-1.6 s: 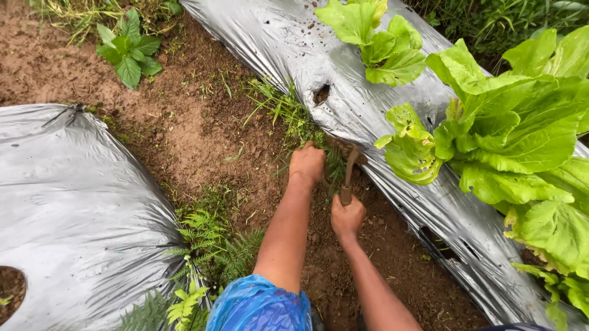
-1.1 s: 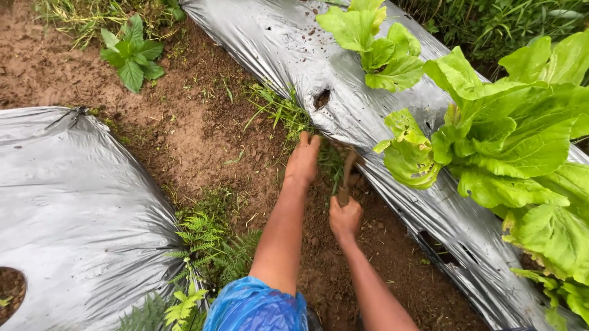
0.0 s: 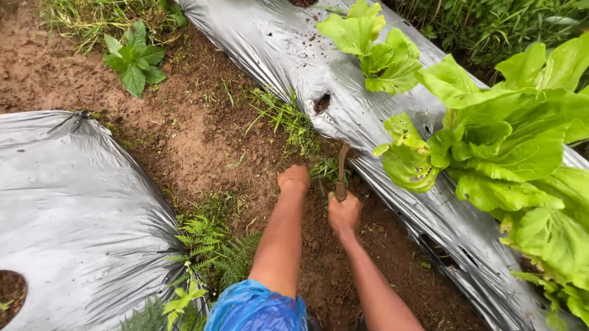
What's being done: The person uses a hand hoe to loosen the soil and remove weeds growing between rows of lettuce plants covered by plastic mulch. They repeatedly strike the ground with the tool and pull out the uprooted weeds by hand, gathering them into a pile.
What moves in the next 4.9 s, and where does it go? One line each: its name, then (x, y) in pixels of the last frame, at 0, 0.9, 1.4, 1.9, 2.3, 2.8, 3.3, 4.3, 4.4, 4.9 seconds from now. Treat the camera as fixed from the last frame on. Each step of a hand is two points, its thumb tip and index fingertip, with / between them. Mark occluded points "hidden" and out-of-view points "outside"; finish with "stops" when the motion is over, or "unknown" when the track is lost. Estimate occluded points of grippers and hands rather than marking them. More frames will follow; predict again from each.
hand hoe with wooden handle: (341, 177) (363, 181) (349, 181) (335, 183) (334, 185) (340, 188) (334, 193) (334, 184) (332, 185) (337, 184)
right hand: (333, 196)/(332, 206) (341, 183)/(341, 206) (334, 195)/(332, 212) (331, 200)/(330, 210) (334, 206)/(334, 213) (339, 207)/(338, 216) (339, 201)/(341, 214) (335, 203)/(336, 205) (338, 193)/(340, 211) (340, 204)/(338, 216)

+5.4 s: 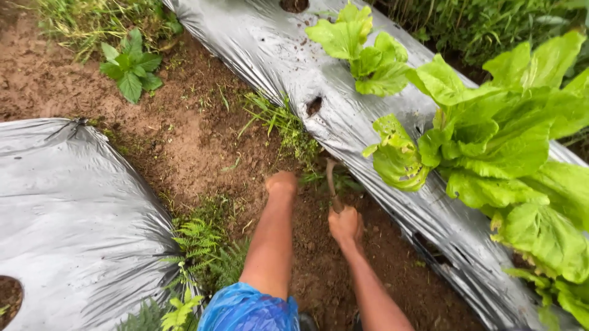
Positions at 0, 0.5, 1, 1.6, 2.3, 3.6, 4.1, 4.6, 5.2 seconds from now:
hand hoe with wooden handle: (332, 189) (335, 187) (331, 189) (322, 210) (334, 192) (336, 205) (344, 210) (332, 213) (337, 190)
bunch of long-bladed grassy weeds: (318, 178) (318, 178) (318, 178) (315, 191) (310, 178) (309, 194) (305, 188) (300, 191) (297, 193)
left hand: (289, 188)/(289, 191) (287, 185)/(287, 187) (288, 186)/(287, 189) (288, 188)/(286, 190) (281, 189)/(279, 192) (309, 182)/(297, 187) (308, 191)/(305, 185) (300, 185)/(294, 191) (299, 194)/(293, 194)
right hand: (332, 211)/(332, 221) (330, 213)/(329, 221) (331, 204)/(331, 220) (310, 233)/(309, 241) (324, 211)/(322, 221) (319, 223)/(319, 232) (323, 225)/(326, 235) (313, 229)/(311, 233) (320, 204)/(318, 212)

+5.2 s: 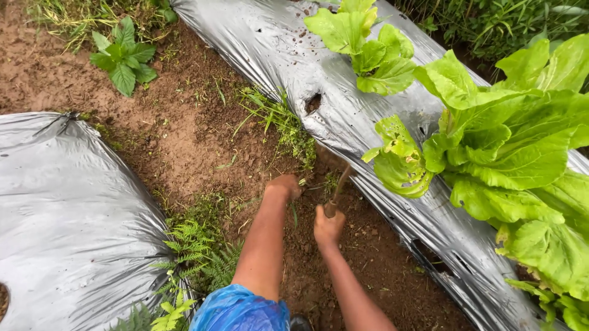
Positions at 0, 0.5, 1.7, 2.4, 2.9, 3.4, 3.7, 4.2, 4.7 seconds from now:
hand hoe with wooden handle: (336, 195) (333, 195) (320, 215) (283, 245) (289, 252) stops
bunch of long-bladed grassy weeds: (295, 195) (271, 198) (275, 199) (258, 162) (258, 168) (264, 180) (261, 185) stops
left hand: (297, 196)/(291, 196) (266, 206)/(264, 205) (271, 203)/(262, 201) (266, 167)/(255, 161) (260, 172)/(256, 170) (265, 184)/(265, 180) (266, 180)/(265, 177) (265, 182)/(265, 184) (274, 185)/(265, 177)
right hand: (318, 209)/(316, 218) (314, 206)/(313, 217) (302, 233)/(304, 238) (275, 248)/(285, 252) (283, 206)/(280, 200) (310, 214)/(310, 210) (294, 226)/(291, 212) (295, 227)/(294, 222) (292, 226)/(293, 218)

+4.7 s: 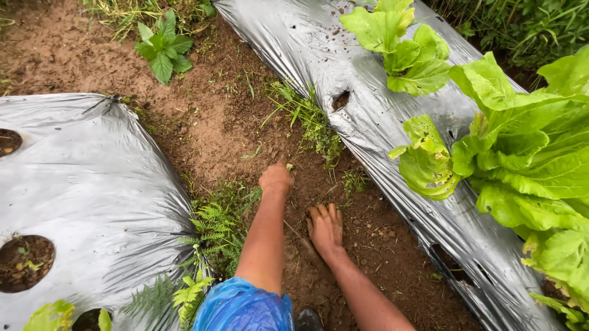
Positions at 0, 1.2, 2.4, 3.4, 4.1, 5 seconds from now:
bunch of long-bladed grassy weeds: (279, 175) (262, 181) (197, 195) (201, 200) (209, 194) (165, 230)
left hand: (294, 178)/(285, 169) (262, 156)/(259, 158) (210, 174)/(207, 184) (217, 194)/(201, 194) (224, 189)/(203, 190) (173, 218)/(161, 222)
right hand: (309, 219)/(310, 211) (271, 170)/(275, 166) (207, 188)/(219, 180) (339, 195)/(324, 177) (340, 172)/(328, 163) (338, 170)/(342, 176)

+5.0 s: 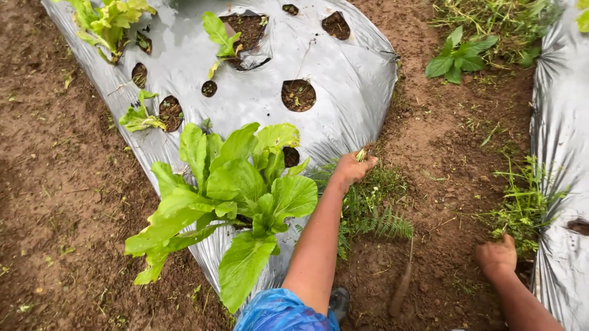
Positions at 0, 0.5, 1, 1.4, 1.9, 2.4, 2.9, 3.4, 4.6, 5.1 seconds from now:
bunch of long-bladed grassy weeds: (360, 158) (395, 163) (447, 202) (475, 221) (453, 205) (459, 217) (456, 218) (464, 210) (455, 219) (451, 229)
small leafy weed tuft: (505, 284) (505, 284) (505, 284) (505, 284) (505, 284) (499, 284) (497, 290) (487, 264) hidden hidden
left hand: (379, 159)/(358, 151) (414, 164)/(397, 152) (489, 189)/(471, 194) (542, 186)/(517, 201) (469, 223)/(451, 205) (464, 243)/(450, 222) (460, 240)/(449, 219) (480, 229)/(463, 210) (479, 250)/(462, 226) (483, 251)/(458, 235)
right hand: (493, 263)/(491, 271) (491, 262)/(490, 275) (497, 242)/(503, 252) (541, 216)/(525, 223) (516, 296)/(484, 286) (508, 292)/(498, 284) (500, 298)/(497, 294) (482, 264)/(475, 270) (488, 283)/(478, 276) (486, 284)/(476, 282)

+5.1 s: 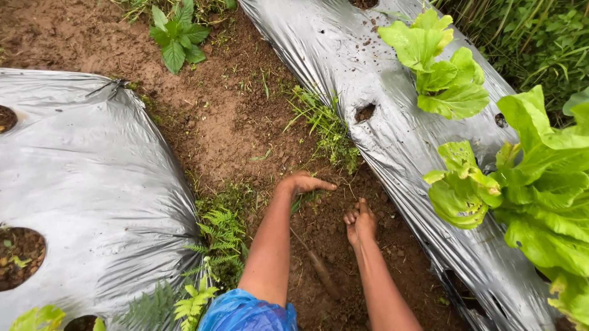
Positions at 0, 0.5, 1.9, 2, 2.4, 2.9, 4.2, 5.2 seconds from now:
hand hoe with wooden handle: (311, 254) (313, 257) (389, 217) (375, 213) (386, 213) (367, 218) (381, 230) (361, 253)
bunch of long-bladed grassy weeds: (306, 191) (317, 180) (293, 198) (293, 198) (294, 200) (293, 199) (289, 199) (291, 190)
left hand: (336, 190)/(316, 186) (340, 184)/(318, 168) (322, 228)/(332, 205) (321, 228)/(332, 206) (320, 230)/(332, 207) (317, 230)/(331, 207) (315, 229)/(325, 207) (302, 202)/(316, 187)
right hand: (361, 199)/(356, 206) (300, 258)/(309, 256) (374, 217)/(372, 223) (367, 219)/(362, 225) (367, 216)/(366, 218) (362, 216)/(353, 224) (373, 224)/(362, 230) (354, 194)/(365, 195)

